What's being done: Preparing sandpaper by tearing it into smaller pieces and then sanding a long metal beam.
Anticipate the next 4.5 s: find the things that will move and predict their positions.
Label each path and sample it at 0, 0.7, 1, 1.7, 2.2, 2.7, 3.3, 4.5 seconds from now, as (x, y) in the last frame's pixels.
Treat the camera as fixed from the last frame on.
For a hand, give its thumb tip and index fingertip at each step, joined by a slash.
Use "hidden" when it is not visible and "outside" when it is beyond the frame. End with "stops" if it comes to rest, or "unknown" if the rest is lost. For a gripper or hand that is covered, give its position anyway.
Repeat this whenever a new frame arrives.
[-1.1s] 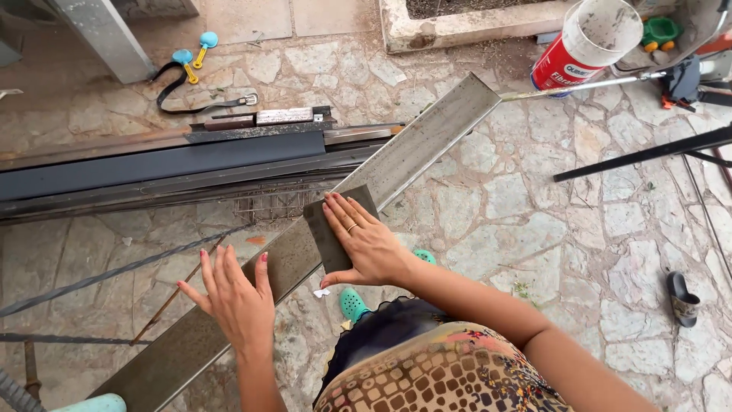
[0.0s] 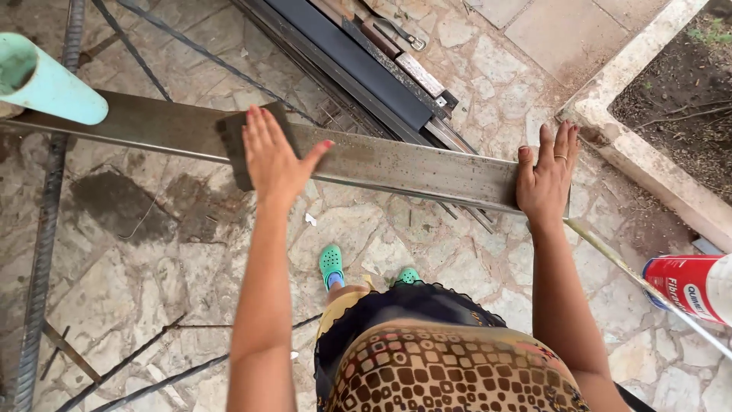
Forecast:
dark gray sandpaper piece: (260, 145) (380, 176) (231, 147) (342, 178) (290, 176) (233, 176) (374, 186) (412, 168)
left hand: (352, 148)/(284, 111) (430, 214)/(390, 148) (316, 152)/(258, 112) (385, 212)/(342, 148) (350, 205)/(291, 149) (310, 199)/(255, 152) (426, 238)/(381, 165) (214, 99)/(193, 83)
right hand: (521, 146)/(542, 126) (525, 141)/(551, 124) (526, 139)/(553, 123) (528, 142)/(552, 123) (537, 141)/(558, 124) (536, 142)/(556, 125) (533, 142)/(554, 126) (374, 168)/(423, 143)

